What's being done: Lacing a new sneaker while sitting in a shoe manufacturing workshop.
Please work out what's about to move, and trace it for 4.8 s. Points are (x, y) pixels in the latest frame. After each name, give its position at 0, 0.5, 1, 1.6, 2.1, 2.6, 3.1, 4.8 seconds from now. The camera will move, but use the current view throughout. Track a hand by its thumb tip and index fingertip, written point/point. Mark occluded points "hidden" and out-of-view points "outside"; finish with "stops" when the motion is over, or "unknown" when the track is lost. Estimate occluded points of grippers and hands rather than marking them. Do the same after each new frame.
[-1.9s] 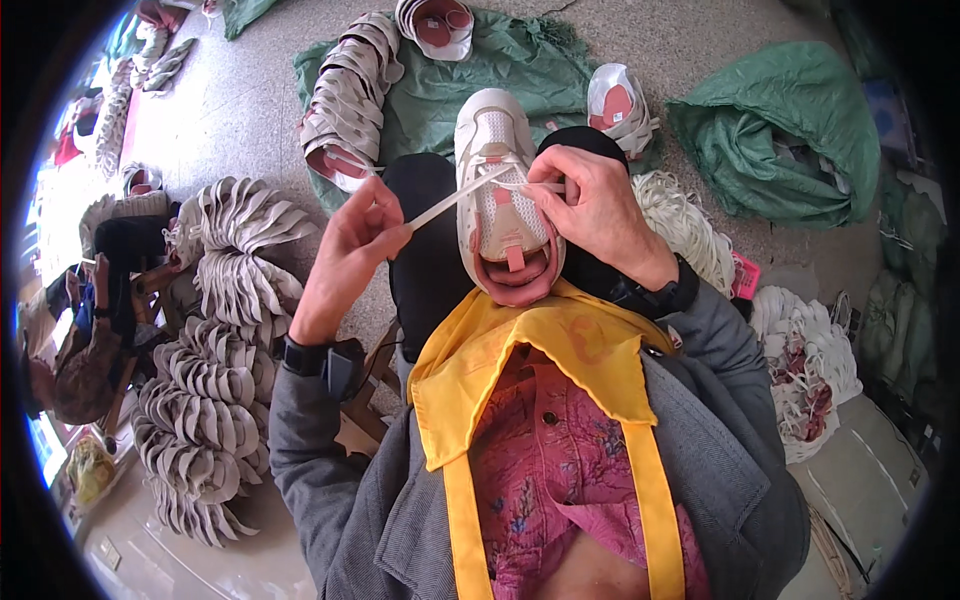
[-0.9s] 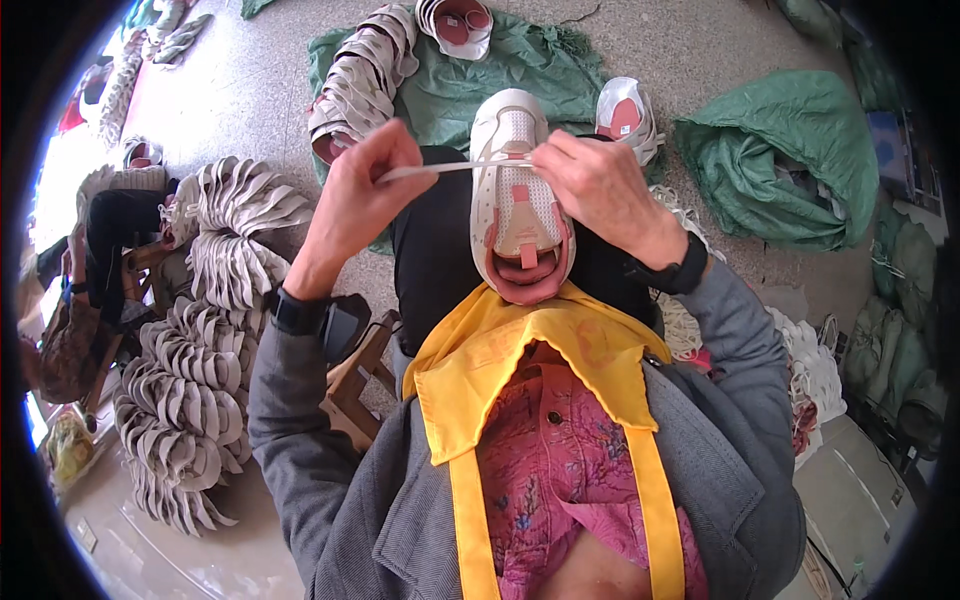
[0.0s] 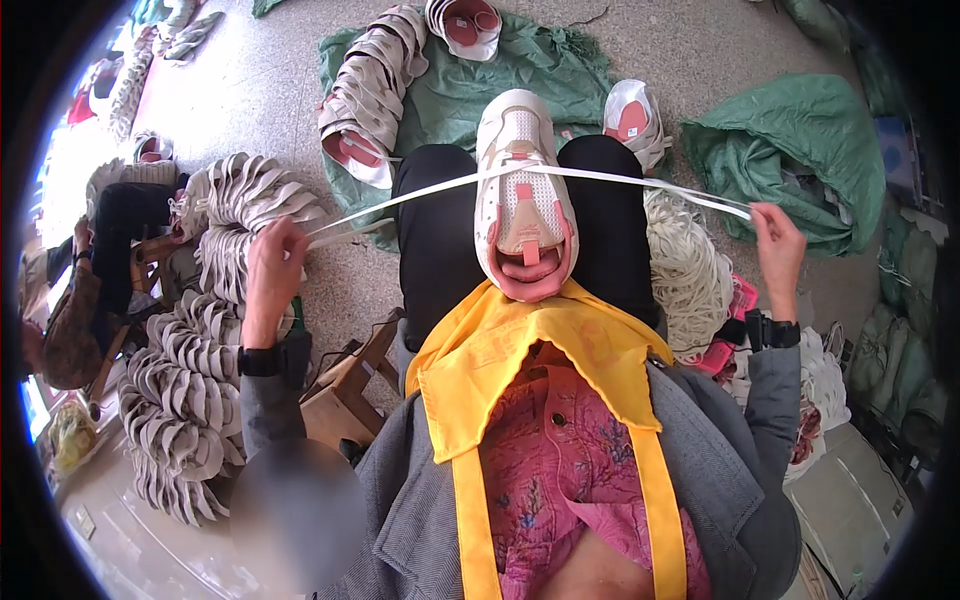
left hand: (301, 241)/(295, 239) (182, 289)/(182, 294) (169, 276)/(167, 277) (435, 249)/(426, 249) (454, 189)/(446, 189) (465, 182)/(457, 181) (471, 163)/(465, 164) (486, 166)/(475, 165)
right hand: (756, 212)/(756, 205) (804, 239)/(803, 230) (791, 221)/(788, 229) (596, 210)/(588, 206) (558, 160)/(555, 154) (552, 166)/(549, 161) (547, 166)/(548, 161) (549, 163)/(558, 159)

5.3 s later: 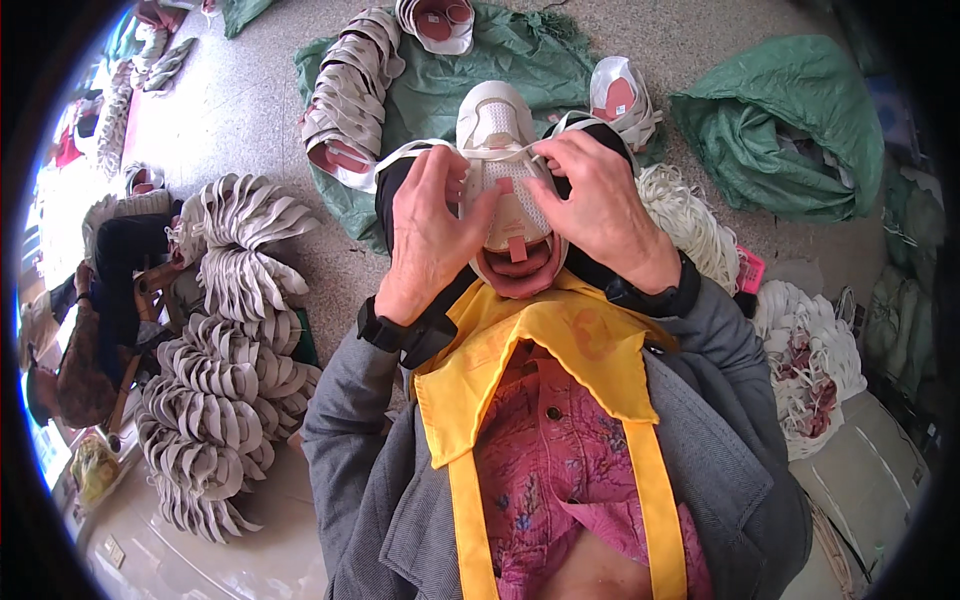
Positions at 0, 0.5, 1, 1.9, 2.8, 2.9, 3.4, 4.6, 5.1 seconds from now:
white flat shoelace: (497, 153) (499, 151) (501, 154) (499, 160) (514, 182) (520, 190) (455, 133) (523, 157) (501, 171)
left hand: (486, 185)/(462, 170) (473, 186)/(461, 154) (473, 183)/(463, 166) (470, 186)/(465, 173) (470, 180)/(462, 172) (470, 177)/(462, 171) (466, 177)/(452, 173) (462, 138)/(472, 156) (254, 223)/(268, 247)
right hand: (531, 180)/(542, 155) (540, 163)/(535, 150) (546, 177)/(532, 162) (516, 223)/(516, 212) (596, 209)/(613, 216) (607, 226)/(624, 229) (463, 24)/(451, 91) (725, 75)/(710, 102) (804, 195)/(802, 206)

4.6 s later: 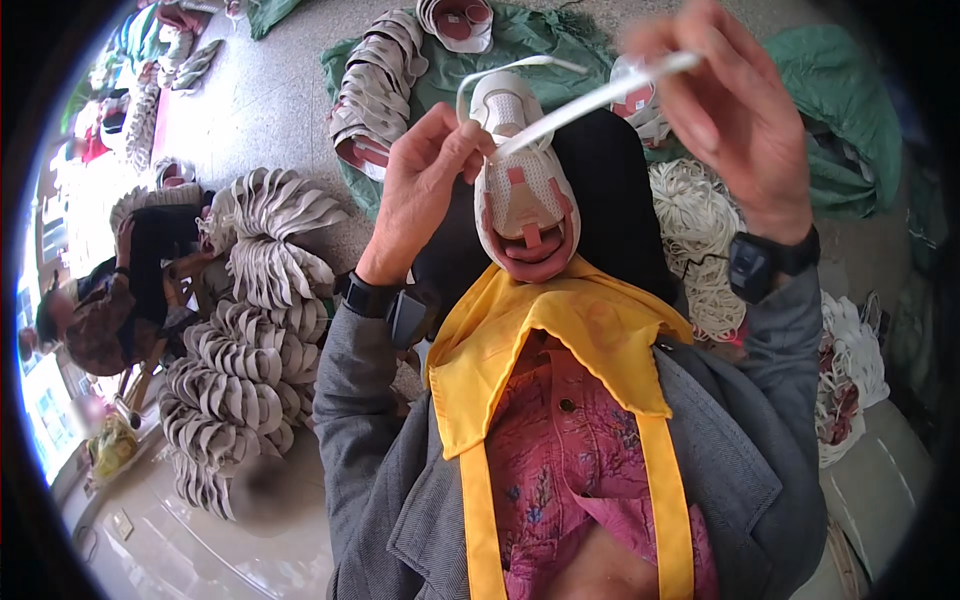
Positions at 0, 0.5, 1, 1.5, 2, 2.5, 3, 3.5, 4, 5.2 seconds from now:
white flat shoelace: (525, 138) (516, 159) (518, 157) (524, 160) (528, 158) (524, 157) (513, 162) (514, 164) (508, 163) (505, 163)
left hand: (473, 125)/(483, 142) (281, 207)/(294, 230) (468, 149)/(459, 146) (496, 162)/(484, 163) (501, 176)/(483, 172) (491, 173)/(475, 168) (375, 215)/(355, 213) (443, 211)/(428, 203) (444, 199)/(429, 190) (388, 189)/(379, 189)
right hand: (705, 45)/(694, 73) (824, 188)/(822, 200) (592, 158)/(586, 157) (630, 180)/(635, 188) (569, 135)/(566, 115) (577, 141)/(575, 135) (554, 148)/(559, 140) (573, 173)/(571, 163) (562, 166)/(563, 159) (648, 145)/(646, 138)

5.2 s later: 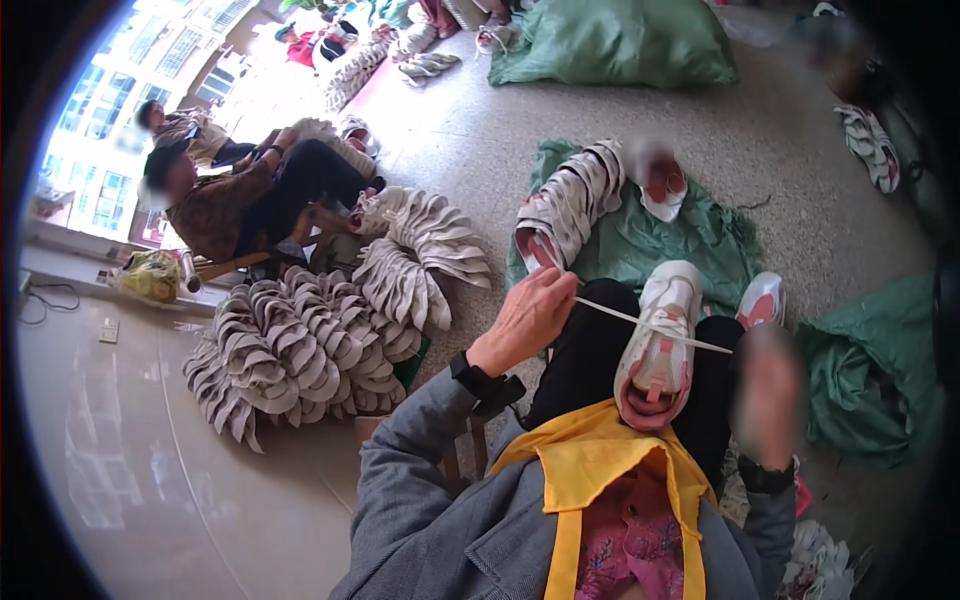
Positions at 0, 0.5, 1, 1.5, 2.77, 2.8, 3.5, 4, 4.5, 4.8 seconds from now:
left hand: (570, 298)/(566, 294) (438, 243)/(436, 243) (389, 229)/(383, 228) (386, 214)/(384, 212) (620, 340)/(612, 334) (621, 339)/(613, 334) (634, 320)/(626, 312) (636, 321)/(628, 314) (639, 326)/(620, 315) (643, 344)/(624, 321)
right hand: (756, 361)/(757, 356) (831, 392)/(832, 389) (866, 412)/(867, 405) (851, 397)/(848, 407) (694, 345)/(698, 339) (693, 345)/(697, 339) (693, 346)/(694, 341) (693, 345)/(694, 340) (696, 346)/(710, 342) (690, 363)/(699, 344)

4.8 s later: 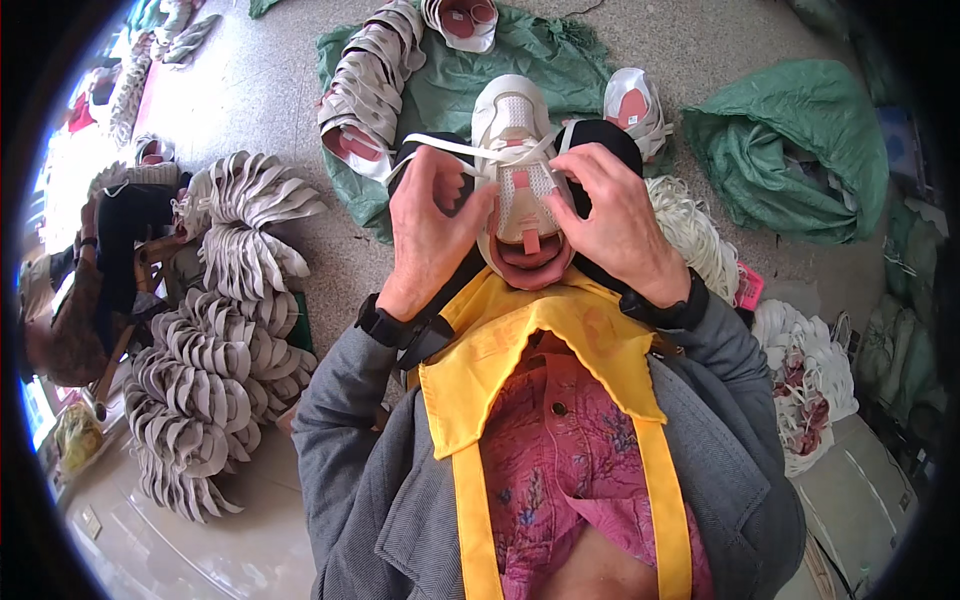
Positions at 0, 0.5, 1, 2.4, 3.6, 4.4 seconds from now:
white flat shoelace: (516, 154) (515, 154) (504, 154) (535, 176) (511, 167) (528, 172)
left hand: (491, 191)/(453, 176) (493, 193)/(483, 175) (496, 192)/(484, 176) (536, 175)/(536, 162) (403, 184)/(400, 203) (489, 178)/(479, 167)
right hand: (560, 190)/(562, 164) (571, 188)/(562, 170) (549, 193)/(544, 175) (547, 166)/(555, 166) (579, 151)/(587, 158) (603, 173)/(596, 163)

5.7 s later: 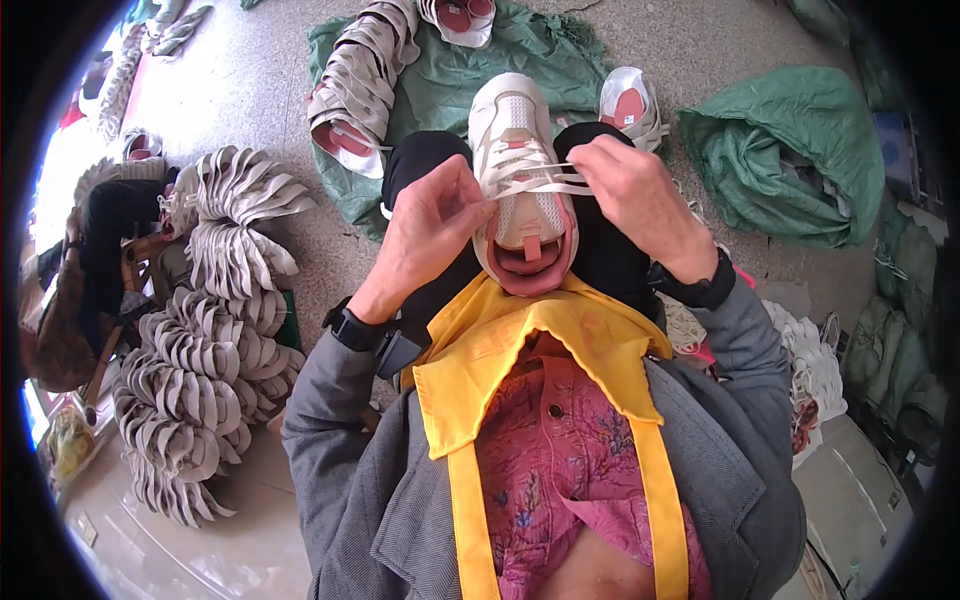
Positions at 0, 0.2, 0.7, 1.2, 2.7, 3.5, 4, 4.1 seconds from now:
white flat shoelace: (525, 178) (523, 178) (516, 183) (517, 178) (543, 200) (506, 190) (510, 171) (511, 162)
left hand: (486, 205)/(471, 206) (442, 218)/(424, 220) (323, 264)/(308, 263) (471, 206)/(454, 198) (509, 198)/(519, 177) (351, 140)/(337, 161) (483, 208)/(495, 185) (503, 222)/(516, 206)
right hand: (583, 169)/(581, 160) (593, 149)/(591, 138) (564, 184)/(570, 172) (571, 197)/(581, 192) (595, 215)/(606, 208) (623, 229)/(615, 227) (541, 224)/(550, 219) (537, 225)/(545, 218)

